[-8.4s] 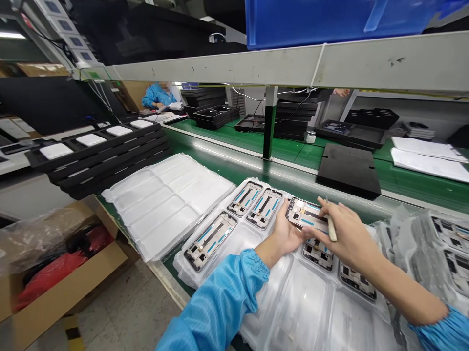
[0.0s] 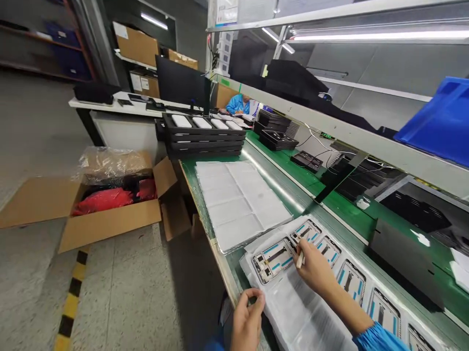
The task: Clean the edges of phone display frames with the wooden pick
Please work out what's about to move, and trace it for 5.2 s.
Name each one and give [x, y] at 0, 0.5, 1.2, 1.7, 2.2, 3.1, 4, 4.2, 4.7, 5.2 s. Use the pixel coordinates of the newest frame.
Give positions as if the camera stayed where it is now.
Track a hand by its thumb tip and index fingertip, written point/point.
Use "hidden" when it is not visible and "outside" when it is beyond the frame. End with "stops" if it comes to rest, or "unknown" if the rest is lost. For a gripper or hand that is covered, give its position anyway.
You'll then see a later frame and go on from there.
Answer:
wooden pick: [300, 257] [299, 252] [321, 248] outside [449, 334] [383, 321] [383, 323] [395, 325] [437, 333] [431, 333]
phone display frame: [275, 259] [273, 260] [284, 257] [416, 297] [404, 308] [407, 303] [413, 311] [413, 310] [398, 304] [399, 307]
left hand: [259, 292]/[259, 296] [256, 280]/[255, 286] [258, 291]/[255, 291] [364, 267]/[368, 284] [382, 277]/[383, 286] [389, 284]/[393, 296] [392, 284]/[391, 298] [389, 282]/[388, 296] [394, 283]/[392, 297] [402, 289]/[394, 300]
right hand: [296, 258]/[298, 256] [295, 251]/[298, 253] [309, 243]/[319, 247] [455, 316]/outside [438, 321]/[460, 344] [388, 324]/[371, 310] [390, 325]/[379, 319] [395, 325]/[392, 326] [418, 313]/[426, 330] [414, 314]/[427, 334]

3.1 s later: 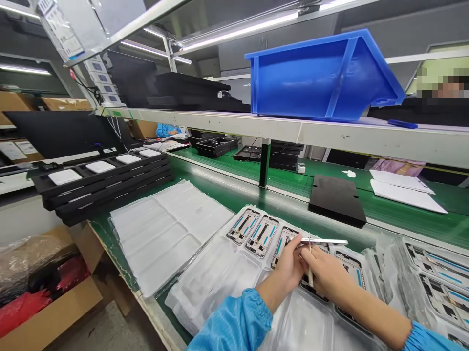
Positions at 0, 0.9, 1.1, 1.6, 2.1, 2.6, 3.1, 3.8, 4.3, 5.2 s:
wooden pick: [310, 268] [310, 269] [314, 267] [326, 258] [323, 261] [321, 261] [325, 259] [327, 254] [316, 265] [318, 252]
phone display frame: [322, 241] [326, 245] [324, 245] [308, 248] [307, 251] [307, 252] [307, 247] [306, 248] [308, 245] [310, 247]
left hand: [301, 234]/[308, 243] [301, 233]/[305, 245] [300, 233]/[304, 245] [299, 233]/[307, 244] [301, 235]/[307, 246] [302, 236]/[305, 248] [299, 233]/[308, 244] [300, 235]/[307, 243] [289, 229]/[305, 240] [281, 232]/[299, 237]
right hand: [314, 268]/[300, 264] [316, 268]/[305, 269] [315, 266]/[310, 270] [314, 249]/[320, 260] [312, 252]/[321, 264] [312, 254]/[311, 263] [313, 252]/[321, 262] [309, 248]/[326, 256] [305, 258]/[312, 266] [303, 252]/[303, 260]

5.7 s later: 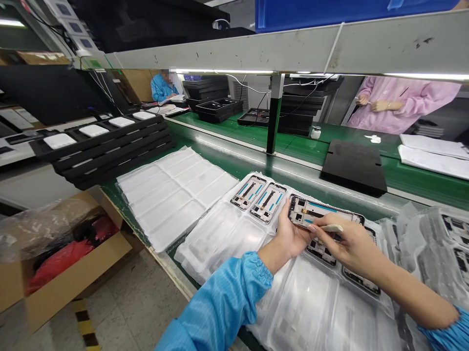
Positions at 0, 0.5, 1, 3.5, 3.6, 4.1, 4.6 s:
wooden pick: [330, 228] [328, 231] [343, 223] hidden outside [370, 224] [371, 223]
left hand: [289, 199]/[309, 202] [289, 199]/[310, 202] [290, 199]/[310, 203] [299, 204]/[318, 209] [299, 203]/[318, 209] [297, 202]/[317, 211] [295, 203]/[319, 211]
right hand: [314, 227]/[312, 230] [314, 229]/[311, 233] [324, 216]/[316, 213] unknown

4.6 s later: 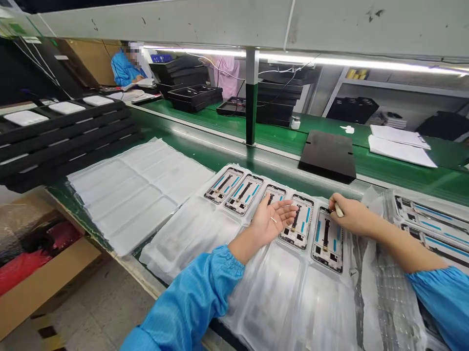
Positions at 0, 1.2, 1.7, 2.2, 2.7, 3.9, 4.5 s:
wooden pick: [338, 209] [354, 199] [370, 189] [343, 187] [354, 186] [286, 239] [296, 232]
phone display frame: [328, 238] [337, 237] [328, 212] [308, 198] [301, 192] stops
left hand: [268, 193]/[291, 200] [269, 193]/[290, 200] [278, 199]/[289, 200] [280, 193]/[288, 195] [272, 189]/[287, 195] stops
right hand: [334, 214]/[332, 209] [324, 204]/[343, 203] [336, 188]/[354, 190] [314, 195]/[327, 191] [329, 179]/[339, 179] [280, 225]/[282, 238] [289, 219]/[296, 234]

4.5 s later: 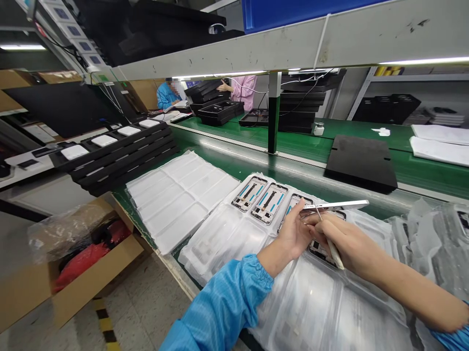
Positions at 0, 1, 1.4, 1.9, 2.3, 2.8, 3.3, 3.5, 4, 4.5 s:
wooden pick: [331, 246] [338, 235] [339, 236] [338, 234] [342, 231] [340, 231] [337, 229] [337, 231] [329, 234] [342, 221]
phone display frame: [334, 206] [319, 212] [319, 214] [318, 213] [319, 212] [318, 213] [318, 214] [318, 214] [315, 217] [314, 215]
left hand: [304, 197]/[319, 209] [312, 203]/[309, 211] [315, 205]/[309, 211] [310, 202]/[314, 210] [308, 200]/[317, 209] [309, 201]/[318, 211] [312, 202]/[317, 211] [312, 203]/[317, 210] [306, 201]/[312, 207] [288, 198]/[310, 203]
right hand: [323, 232]/[331, 249] [325, 223]/[330, 235] [325, 223]/[329, 234] [325, 222]/[328, 231] [326, 218]/[328, 222] [324, 219]/[329, 222] [325, 219]/[326, 223] [325, 220]/[327, 224] [322, 224]/[321, 228] [321, 217]/[317, 228]

